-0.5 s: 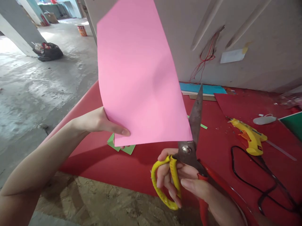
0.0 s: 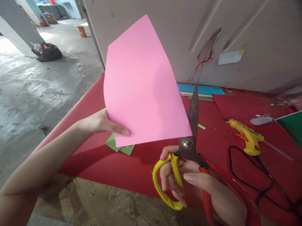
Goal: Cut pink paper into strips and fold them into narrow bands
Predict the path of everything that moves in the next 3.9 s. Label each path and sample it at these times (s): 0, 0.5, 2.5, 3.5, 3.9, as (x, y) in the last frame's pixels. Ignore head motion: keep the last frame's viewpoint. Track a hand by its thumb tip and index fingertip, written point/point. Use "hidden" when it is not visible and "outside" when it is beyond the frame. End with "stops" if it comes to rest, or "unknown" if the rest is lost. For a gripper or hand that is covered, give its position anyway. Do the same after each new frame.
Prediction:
pink paper sheet: (143, 88) (141, 85) (160, 111) (155, 90) (148, 87)
scissors with red and yellow handles: (188, 155) (187, 160) hidden (198, 138) (198, 138)
left hand: (124, 136)/(140, 108) (125, 135)/(139, 116) (134, 158)/(147, 148) (148, 126)/(144, 127) (153, 138)/(149, 112)
right hand: (179, 167)/(165, 160) (173, 157)/(165, 173) (181, 122)/(173, 121) (142, 129)/(163, 95) (137, 121)/(141, 90)

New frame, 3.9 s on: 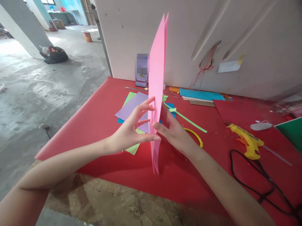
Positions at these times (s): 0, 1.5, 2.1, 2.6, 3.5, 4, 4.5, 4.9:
pink paper sheet: (157, 91) (163, 76) (166, 84) (170, 87) (151, 111) (158, 157) (152, 163) (193, 140)
left hand: (159, 137)/(157, 114) (118, 98)/(115, 55) (132, 96)/(131, 73) unknown
right hand: (147, 121)/(149, 93) (204, 94)/(198, 86) (203, 94)/(208, 93) (198, 96)/(201, 91) (178, 102)/(182, 96) (146, 110)/(163, 126) (195, 88)/(207, 100) (189, 99)/(208, 114)

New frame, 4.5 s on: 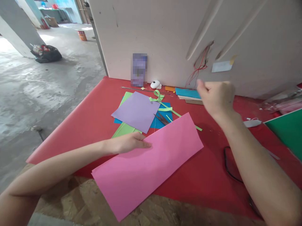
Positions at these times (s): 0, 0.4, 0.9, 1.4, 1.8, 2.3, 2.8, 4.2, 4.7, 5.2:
pink paper sheet: (149, 162) (189, 138) (169, 110) (171, 106) (159, 125) (169, 123) (170, 129) (175, 126) (178, 123) (174, 131)
left hand: (157, 144)/(149, 156) (141, 145)/(122, 154) (170, 125)/(177, 115) (155, 98)/(152, 98) (159, 105)/(151, 109) (173, 110)/(175, 104) (170, 108)/(172, 100) (146, 99)/(145, 102) (142, 94)/(140, 99) (146, 106)/(143, 101)
right hand: (189, 87)/(201, 98) (184, 98)/(202, 112) (187, 89)/(187, 101) (208, 98)/(210, 86) (196, 103)/(189, 96) (162, 118)/(162, 97) (168, 115)/(158, 99) (213, 102)/(213, 108) (225, 98)/(223, 108) (215, 108)/(220, 111)

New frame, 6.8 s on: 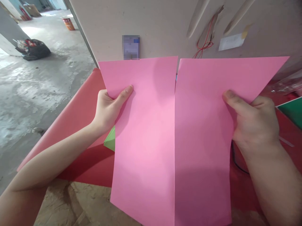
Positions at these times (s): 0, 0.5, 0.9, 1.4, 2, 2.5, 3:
pink paper sheet: (175, 138) (176, 139) (175, 141) (186, 87) (129, 126) (116, 139) (130, 129)
scissors with red and yellow handles: (187, 133) (187, 133) (187, 133) (187, 133) (187, 133) (182, 127) hidden
left hand: (131, 86)/(130, 91) (132, 86)/(132, 90) (133, 85)/(132, 91) (79, 55)/(120, 76) (93, 95)/(95, 95) (94, 112)/(99, 114) (98, 104)/(104, 105)
right hand: (220, 91)/(227, 102) (219, 91)/(223, 100) (217, 91)/(218, 97) (267, 81)/(258, 81) (182, 136)/(180, 124) (178, 132)/(177, 123) unknown

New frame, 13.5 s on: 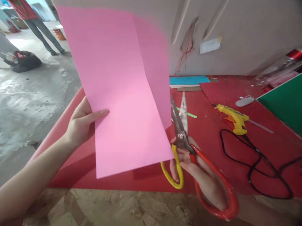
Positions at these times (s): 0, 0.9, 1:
pink paper sheet: (130, 91) (136, 99) (145, 89)
left hand: (110, 109)/(108, 92) (98, 112)/(103, 93) (97, 109)/(105, 96)

